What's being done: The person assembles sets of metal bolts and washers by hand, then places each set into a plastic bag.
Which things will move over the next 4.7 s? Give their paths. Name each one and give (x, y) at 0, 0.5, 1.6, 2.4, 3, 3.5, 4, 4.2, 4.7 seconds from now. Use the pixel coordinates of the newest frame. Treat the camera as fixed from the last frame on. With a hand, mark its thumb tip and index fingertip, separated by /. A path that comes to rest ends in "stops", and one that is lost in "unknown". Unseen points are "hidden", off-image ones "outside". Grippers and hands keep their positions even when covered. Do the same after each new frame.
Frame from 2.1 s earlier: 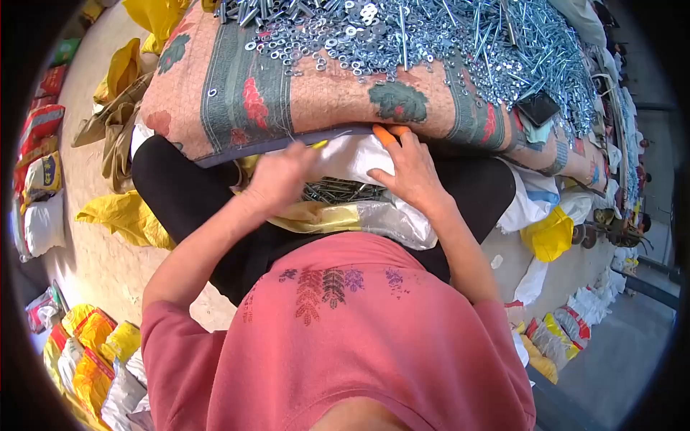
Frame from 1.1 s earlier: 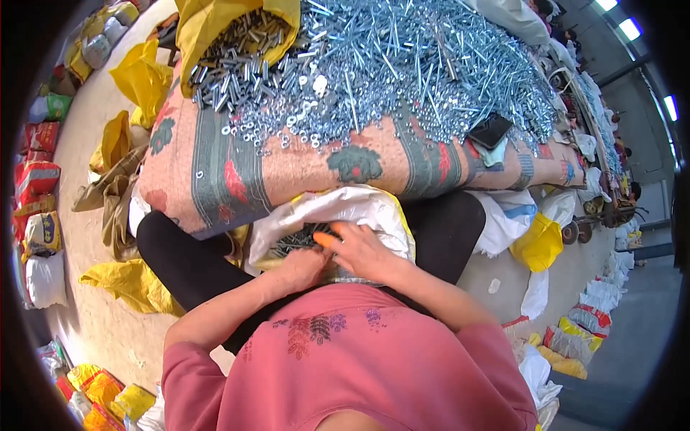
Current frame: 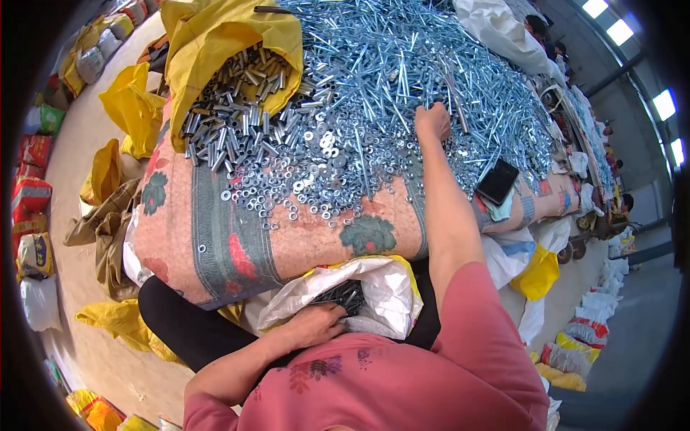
white and yellow woven sack: (345, 296) (344, 299) (346, 295) (331, 306) stops
bunch of long metal bolts: hidden (429, 136) (421, 176) (356, 196) (329, 224) (357, 198) (371, 206) (352, 220) (349, 211)
left hand: (342, 329)/(341, 317) (345, 332)/(342, 320) (346, 329)/(344, 317) (346, 226)/(350, 214) (323, 232)/(329, 242) (337, 226)/(342, 238) (327, 249)/(308, 233) (317, 246)/(311, 228) (239, 174)/(234, 166)
right hand: (422, 108)/(433, 111) (419, 128)/(415, 135) (416, 165)/(408, 162) (362, 191)/(339, 185) (357, 226)/(348, 211) (343, 207)/(331, 211) (374, 191)/(357, 213) (346, 229)/(340, 248) (348, 220)/(335, 222)

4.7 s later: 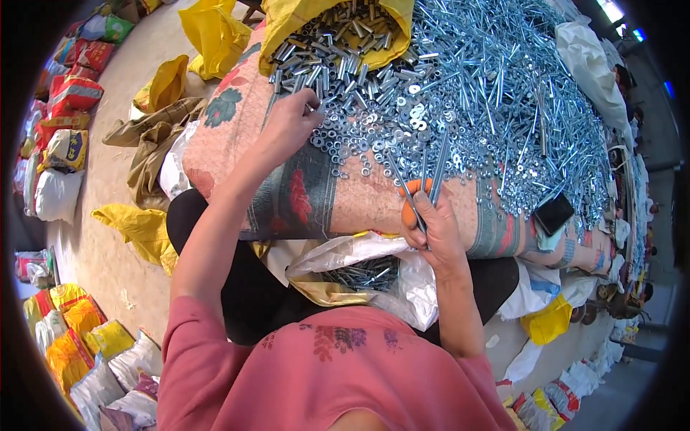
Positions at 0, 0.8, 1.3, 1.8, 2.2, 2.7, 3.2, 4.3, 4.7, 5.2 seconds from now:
bunch of long metal bolts: (423, 185) (397, 184) (418, 167) (411, 166) (408, 162) (391, 158) (383, 138) (377, 98) (371, 116) (355, 109)
left hand: (320, 114)/(317, 105) (371, 184)/(365, 179) (349, 106)/(337, 101) (364, 106)/(348, 104) (359, 125)/(356, 127) (372, 147)/(368, 150) (370, 131)/(366, 143) (370, 116)/(363, 113) (366, 134)/(374, 140) (370, 134)/(369, 131)
right hand: (419, 193)/(405, 191) (391, 200)/(381, 201) (413, 169)/(401, 154) (401, 178)/(395, 156) (398, 183)/(393, 159) (388, 189)/(383, 161) (396, 161)/(383, 151) (422, 167)/(417, 144) (406, 182)/(398, 157) (401, 197)/(390, 174)

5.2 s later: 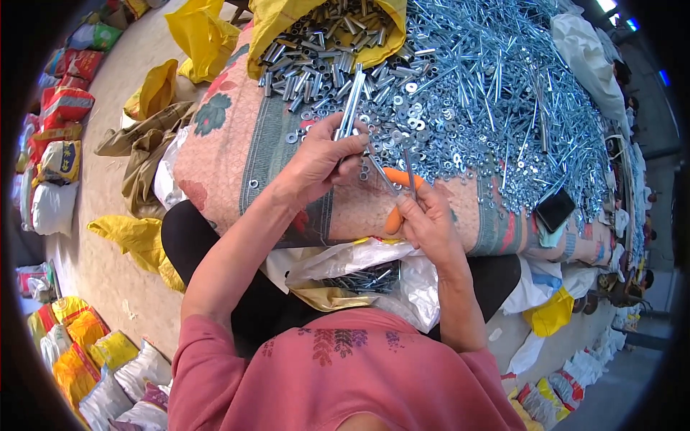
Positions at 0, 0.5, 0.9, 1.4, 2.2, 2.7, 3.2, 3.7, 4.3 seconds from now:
bunch of long metal bolts: (350, 110) (363, 125) (382, 159) (329, 84) (333, 112) (337, 109) (331, 125) (335, 129) (330, 135)
left hand: (367, 136)/(366, 133) (380, 156)/(369, 150) (404, 163)/(404, 173) (324, 110)/(319, 106) (344, 150)/(341, 144) (353, 149)/(351, 140) (351, 150)/(346, 147) (340, 154)/(350, 161) (345, 163)/(343, 161)
right hand: (401, 200)/(389, 176) (395, 197)/(384, 178) (424, 143)/(410, 136) (406, 161)/(396, 145) (386, 184)/(375, 162) (386, 190)/(377, 164) (382, 192)/(373, 169) (400, 194)/(392, 168) (372, 202)/(366, 188)

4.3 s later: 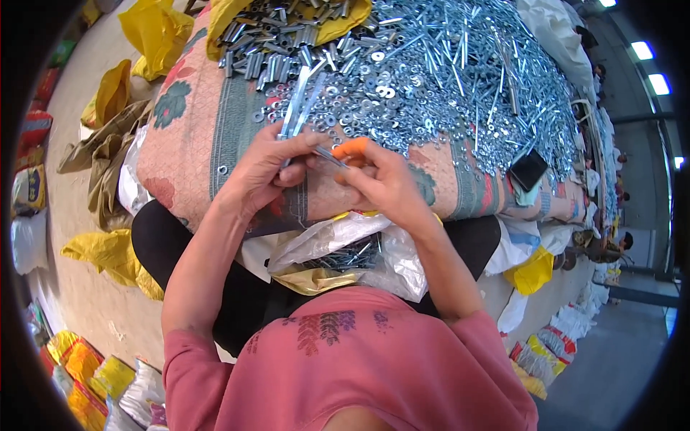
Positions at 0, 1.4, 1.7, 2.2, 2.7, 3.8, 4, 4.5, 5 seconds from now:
bunch of long metal bolts: (298, 110) (314, 142) (321, 150) (338, 159) (351, 169) (352, 171) (352, 171) (357, 175) (368, 193)
long bolt with sleeve and washer: hidden hidden hidden hidden (372, 168) (373, 170) (373, 171) (379, 177) (388, 196)
left hand: (316, 137)/(313, 135) (329, 170)/(337, 157) (335, 184)/(341, 164) (348, 190)/(347, 173) (353, 196)/(352, 198) (355, 200)/(353, 200) (354, 199)/(353, 201) (358, 205)/(358, 205) (361, 223)/(375, 212)
right hand: (348, 175)/(339, 161) (421, 152)/(416, 133) (427, 148)/(428, 140) (434, 154)/(432, 148) (426, 173)/(425, 165) (427, 171)/(423, 157) (417, 173)/(414, 161) (427, 169)/(429, 164) (420, 178)/(421, 171)

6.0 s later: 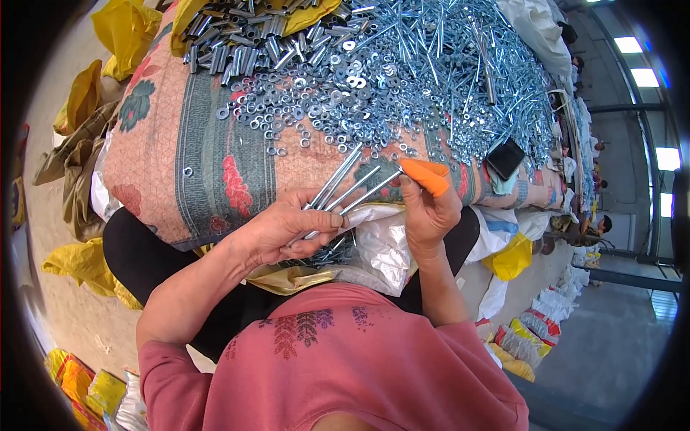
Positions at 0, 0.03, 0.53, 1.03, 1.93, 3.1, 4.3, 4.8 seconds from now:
bunch of long metal bolts: (334, 192) (334, 192) (334, 181) (315, 152) (328, 165) (327, 166) (336, 185) (337, 191)
long bolt with sleeve and washer: (369, 194) (369, 194) (369, 190) (350, 155) (359, 169) (357, 172) (371, 192) (368, 201)
left hand: (338, 224)/(346, 214) (339, 223)/(345, 216) (337, 219)/(341, 213) (323, 193)/(325, 183) (332, 203)/(330, 197) (329, 204)/(331, 198) (337, 220)/(338, 215) (337, 230)/(339, 227)
right hand: (403, 178)/(409, 166) (401, 178)/(408, 166) (391, 188)/(404, 156) (328, 251)/(317, 225) (320, 240)/(318, 218) (307, 256)/(306, 246) (400, 175)/(391, 167) (397, 186)/(388, 177)

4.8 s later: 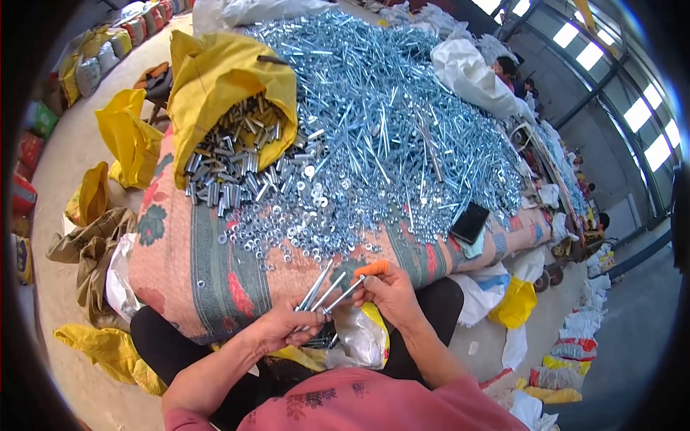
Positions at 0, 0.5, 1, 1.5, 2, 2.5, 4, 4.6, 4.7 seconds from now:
bunch of long metal bolts: (319, 291) (310, 282) (302, 276) (304, 276) (303, 275) (318, 287) (306, 275) (313, 283) (313, 282)
long bolt with sleeve and washer: (345, 294) (359, 277) (349, 279) (350, 285) (350, 283) (358, 296) hidden hidden hidden
left hand: (324, 320)/(326, 319) (315, 303)/(319, 300) (313, 299)/(312, 295) (316, 304)/(313, 301) (316, 303)/(312, 301) (325, 315)/(320, 307) (310, 296)/(317, 297) (316, 305)/(320, 304) (315, 305)/(319, 303)
right hand: (367, 278)/(359, 272) (368, 275)/(361, 265) (355, 273)/(346, 260) (368, 270)/(354, 256) (364, 284)/(347, 277) (349, 301)/(340, 301) (376, 244)/(375, 239) (377, 253)/(381, 250) (381, 252)/(384, 249)

